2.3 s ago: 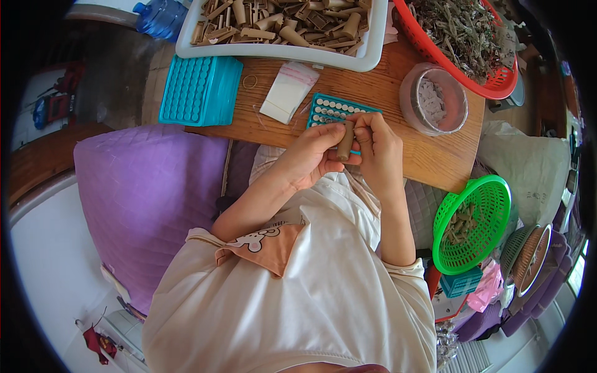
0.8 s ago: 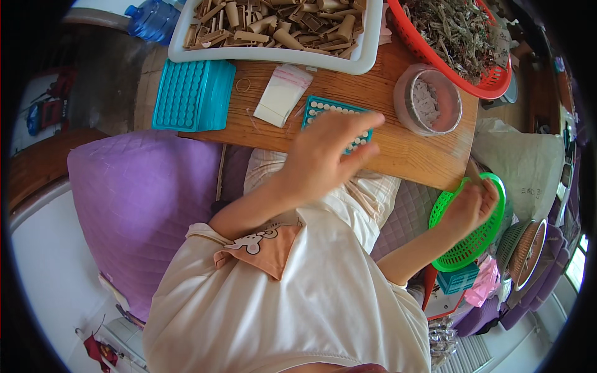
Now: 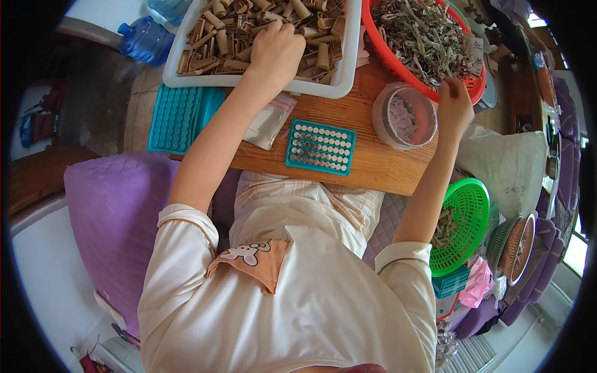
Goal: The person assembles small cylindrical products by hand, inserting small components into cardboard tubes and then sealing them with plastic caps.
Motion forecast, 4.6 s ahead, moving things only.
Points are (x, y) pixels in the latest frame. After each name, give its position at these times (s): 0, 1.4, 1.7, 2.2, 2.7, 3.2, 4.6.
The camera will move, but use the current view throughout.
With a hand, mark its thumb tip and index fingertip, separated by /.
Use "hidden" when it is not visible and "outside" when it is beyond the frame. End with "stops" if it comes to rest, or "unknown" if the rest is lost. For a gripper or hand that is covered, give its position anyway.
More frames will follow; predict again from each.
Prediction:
tan half-shell casing: hidden (297, 149) (317, 151) (325, 153) (331, 164) (340, 164) (324, 152)
LED wire string with battery holder: hidden (394, 136) (333, 165) (347, 158) (343, 172) (346, 173) (325, 146)
left hand: (292, 45)/(296, 40) (296, 143)/(311, 127) (315, 150)/(336, 140) (320, 158)/(328, 132) (337, 186)/(336, 147) (340, 183)/(344, 146) (323, 150)/(328, 130)
right hand: (446, 84)/(450, 82) (363, 123)/(369, 100) (336, 176)/(339, 156) (346, 165)/(357, 156) (342, 179)/(354, 176) (346, 180)/(353, 175) (339, 172)/(347, 156)

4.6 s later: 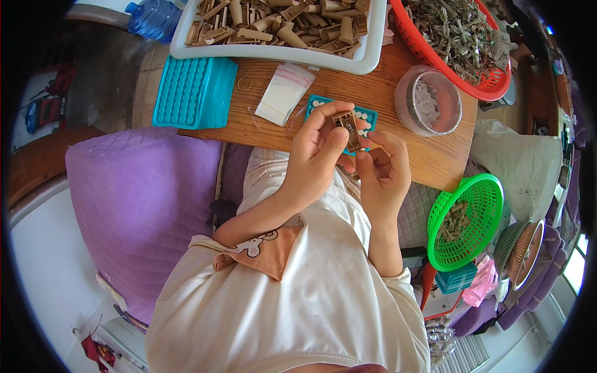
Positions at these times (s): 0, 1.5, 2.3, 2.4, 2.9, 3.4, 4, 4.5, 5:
tan half-shell casing: (348, 131) (359, 133) (358, 127) (355, 125) (354, 127) (351, 140) (332, 147) (341, 157) (338, 163)
LED wire string with battery holder: (348, 126) (359, 133) (357, 122) (354, 120) (352, 122) (352, 142) (331, 142) (341, 152) (339, 155)
left hand: (347, 129)/(353, 108) (360, 139)/(363, 117) (356, 124)/(358, 104) (355, 121)/(355, 101) (345, 118)/(352, 104) (348, 148)/(352, 123) (331, 142)/(336, 128) (341, 153)/(345, 137) (341, 155)/(349, 145)
right hand: (361, 154)/(371, 138) (364, 150)/(372, 120) (371, 144)/(373, 122) (369, 148)/(371, 124) (358, 152)/(361, 129) (355, 153)/(364, 121) (377, 130)/(379, 120) (376, 129)/(377, 123) (350, 162)/(354, 153)

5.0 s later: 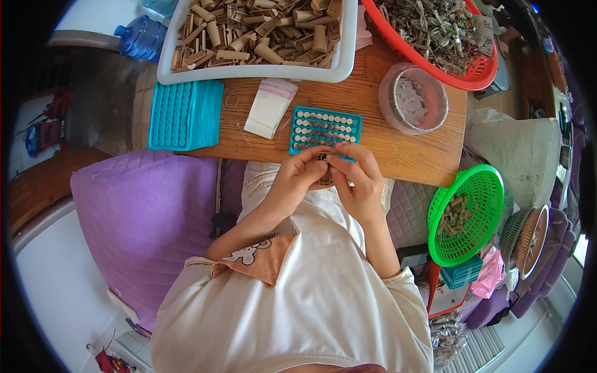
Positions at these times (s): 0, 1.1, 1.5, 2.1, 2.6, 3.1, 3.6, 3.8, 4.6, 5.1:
tan half-shell casing: (324, 171) (233, 151) (239, 168) (242, 172) (232, 164) (224, 173) (238, 165) (237, 162) (240, 171) (235, 163)
LED wire string with battery holder: (324, 163) (236, 144) (240, 164) (242, 171) (234, 156) (229, 165) (237, 164) (235, 164) (239, 172) (236, 160)
left hand: (325, 163)/(333, 151) (237, 150)/(251, 144) (239, 175)/(255, 164) (238, 182)/(252, 156) (234, 166)/(247, 153) (229, 168)/(245, 166) (236, 171)/(250, 157) (234, 172)/(247, 152) (236, 181)/(250, 168) (233, 171)/(248, 162)
right hand: (335, 169)/(336, 159) (359, 143)/(359, 137) (294, 167)/(298, 159) (253, 174)/(252, 168) (261, 174)/(256, 158) (358, 151)/(360, 144) (263, 164)/(264, 153) (246, 163)/(247, 156) (254, 126)/(250, 98) (277, 13)/(277, 5)

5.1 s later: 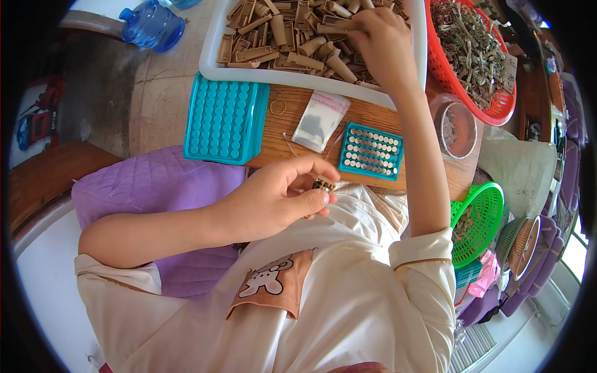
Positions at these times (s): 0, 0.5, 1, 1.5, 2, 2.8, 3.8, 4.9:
tan half-shell casing: (322, 188) (320, 144) (324, 142) (321, 134) (345, 159) (343, 164) (310, 145) (314, 150)
tan half-shell cover: hidden (376, 130) (336, 143) (319, 147) (341, 171) (338, 174) (315, 147) (317, 151)
LED wire string with battery holder: (323, 186) (320, 144) hidden hidden hidden hidden hidden hidden
left hand: (325, 199)/(334, 188) (316, 153)/(324, 119) (328, 166)/(327, 120) (341, 158)/(333, 120) (361, 196)/(361, 144) (362, 197)/(356, 164) (311, 135)/(326, 125) (313, 140)/(320, 127)
right hand: (355, 27)/(356, 18) (359, 141)/(365, 115) (316, 170)/(327, 146) (284, 163)/(290, 149) (284, 164)/(288, 161) (286, 179)/(290, 166) (321, 189)/(321, 160) (461, 124)/(458, 121)

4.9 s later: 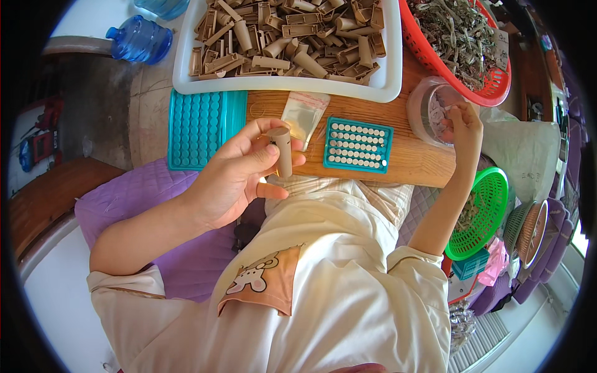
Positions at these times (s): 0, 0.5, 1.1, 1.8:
small white plastic tab: hidden (401, 108) (295, 129) (293, 137)
left hand: (277, 143)/(287, 128) (276, 133)/(296, 133) (274, 131)/(296, 139) (280, 143)/(290, 137)
right hand: (453, 108)/(449, 105) (411, 106)/(410, 101) (314, 134)/(316, 135) (297, 143)/(299, 138)

